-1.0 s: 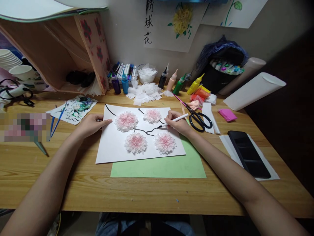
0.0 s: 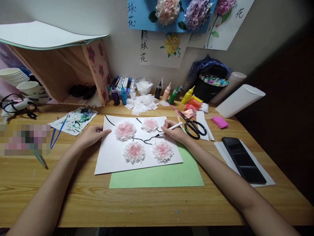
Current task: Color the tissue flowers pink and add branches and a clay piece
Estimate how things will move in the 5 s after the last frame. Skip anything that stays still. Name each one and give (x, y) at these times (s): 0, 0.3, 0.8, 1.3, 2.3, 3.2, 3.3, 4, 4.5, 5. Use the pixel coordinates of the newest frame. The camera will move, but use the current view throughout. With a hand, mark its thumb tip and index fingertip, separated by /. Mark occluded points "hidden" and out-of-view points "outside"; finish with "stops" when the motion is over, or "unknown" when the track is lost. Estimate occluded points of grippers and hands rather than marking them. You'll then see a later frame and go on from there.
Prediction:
white marker pen: (173, 127) (171, 129) (174, 127) (175, 126) (175, 127) (179, 119) (179, 119) (175, 115) (154, 127) (139, 127)
white sheet with pink tissue flowers: (137, 143) (137, 143) (137, 143) (137, 143) (137, 143) (137, 138) (138, 137) stops
left hand: (112, 131)/(105, 137) (112, 131)/(106, 136) (112, 132)/(105, 137) (112, 132)/(106, 137) (111, 132)/(105, 137) (110, 124)/(106, 132) (109, 124)/(106, 132) (104, 123)/(108, 117) (124, 133)/(123, 131) (119, 136)/(120, 140)
right hand: (160, 128)/(167, 131) (158, 131)/(164, 132) (161, 128)/(168, 130) (161, 128)/(169, 130) (161, 128)/(168, 131) (174, 113)/(178, 120) (174, 112)/(177, 119) (173, 114)/(171, 113) (148, 124)/(144, 127) (132, 126)/(129, 134)

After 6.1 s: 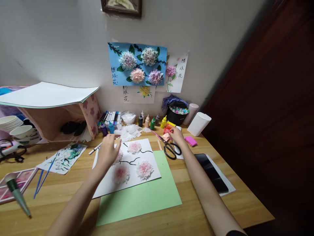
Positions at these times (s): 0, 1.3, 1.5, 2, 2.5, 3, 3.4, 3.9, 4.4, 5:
plastic packet of peach clay: (166, 137) (151, 142) (151, 142) (151, 143) (152, 141) (150, 145) (149, 145) (151, 145) (152, 145) (157, 145)
left hand: (120, 140)/(120, 137) (156, 145)/(155, 133) (155, 145)/(155, 134) (154, 146)/(156, 134) (156, 142)/(151, 146) (154, 144)/(151, 150) (149, 146)/(147, 151) (151, 146)/(148, 151) (150, 145)/(148, 150) (161, 149)/(158, 140)
right hand: (170, 132)/(169, 132) (155, 138)/(157, 140) (154, 138)/(156, 140) (154, 141)/(156, 142) (154, 140)/(157, 141) (150, 144)/(152, 145) (151, 145)/(152, 146) (152, 145)/(154, 151) (156, 145)/(162, 149) (162, 143)/(169, 147)

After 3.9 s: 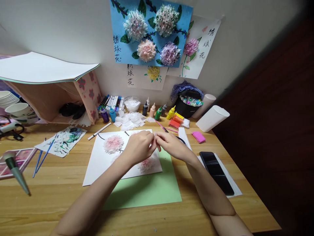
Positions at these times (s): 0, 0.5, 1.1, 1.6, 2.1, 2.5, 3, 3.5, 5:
plastic packet of peach clay: (154, 138) (156, 138) (161, 140) (159, 136) (158, 141) (154, 140) (152, 141) (146, 132) hidden
small piece of peach clay: hidden hidden hidden hidden hidden hidden hidden (174, 124) (159, 121)
left hand: (154, 140)/(151, 145) (154, 139)/(151, 143) (167, 145)/(165, 135) (166, 144)/(161, 130) (166, 148)/(163, 123) (158, 134)/(155, 120) (154, 128)/(157, 125) (146, 119)/(145, 133) (161, 119)/(165, 118)
right hand: (156, 138)/(158, 145) (160, 139)/(167, 145) (169, 138)/(176, 143) (163, 137)/(161, 133) (158, 142)/(158, 139) (158, 141)/(157, 139) (151, 144)/(151, 143) (176, 124)/(175, 123) (178, 123)/(178, 125)

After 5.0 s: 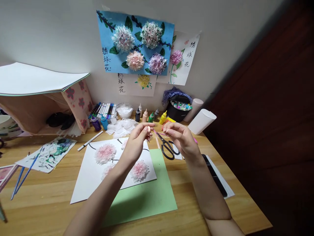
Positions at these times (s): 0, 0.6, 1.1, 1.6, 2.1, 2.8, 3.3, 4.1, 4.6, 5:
small piece of peach clay: (149, 129) (153, 133) (161, 137) (154, 131) (149, 134) hidden hidden hidden hidden hidden
left hand: (150, 127)/(155, 125) (155, 130)/(161, 128) (161, 136)/(169, 131) (155, 129)/(162, 125) (157, 129)/(154, 132) (138, 126)/(139, 124) (136, 131)/(139, 129) (141, 139)/(142, 131) (141, 138)/(143, 132) (143, 145)/(147, 128)
right hand: (166, 130)/(166, 132) (164, 138)/(166, 139) (160, 137)/(162, 138) (166, 132)/(163, 132) (167, 132)/(164, 132) (151, 141)/(150, 140) (148, 139)/(147, 140) (151, 134)/(153, 135) (147, 137)/(152, 132) (150, 134)/(154, 129)

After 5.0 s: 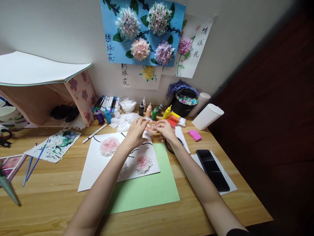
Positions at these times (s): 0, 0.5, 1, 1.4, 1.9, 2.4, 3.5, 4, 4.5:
plastic packet of peach clay: (150, 128) (150, 131) (150, 130) (150, 134) (152, 133) (160, 137) stops
left hand: (147, 139)/(151, 122) (158, 138)/(155, 127) (157, 136)/(151, 126) (160, 141)/(154, 132) (158, 138)/(152, 130) (162, 140)/(161, 132) (165, 125)/(169, 120) (164, 124)/(167, 118) (160, 120)/(165, 116)
right hand: (154, 128)/(158, 123) (155, 128)/(159, 121) (159, 128)/(159, 125) (155, 136)/(152, 133) (166, 124)/(165, 125) (173, 122)/(169, 121) (171, 130)/(164, 125) (172, 125)/(168, 121) (171, 124)/(166, 123)

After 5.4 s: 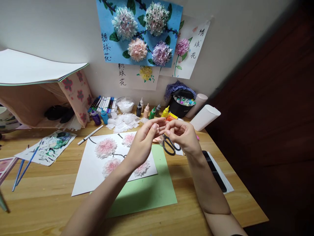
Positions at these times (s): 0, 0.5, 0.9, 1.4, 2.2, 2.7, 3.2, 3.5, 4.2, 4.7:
plastic packet of peach clay: (158, 139) (158, 139) (158, 139) (158, 139) (153, 132) (152, 128) (155, 131) (158, 133) (160, 127) (157, 127)
small piece of peach clay: (158, 127) (158, 130) (162, 132) (150, 124) hidden hidden hidden hidden hidden hidden
left hand: (161, 124)/(168, 119) (160, 126)/(168, 119) (166, 131)/(173, 122) (152, 116)/(153, 127) (146, 125)/(147, 120) (154, 132)/(157, 133) (157, 135)/(159, 134) (157, 135)/(161, 133) (161, 125)/(158, 133) (157, 122)/(152, 134)
right hand: (163, 131)/(165, 132) (163, 131)/(164, 131) (163, 131)/(167, 134) (172, 126)/(168, 125) (156, 135)/(153, 131) (160, 125)/(160, 123) (164, 128)/(162, 129) (164, 133)/(158, 128) (161, 131)/(160, 125) (159, 126)/(160, 124)

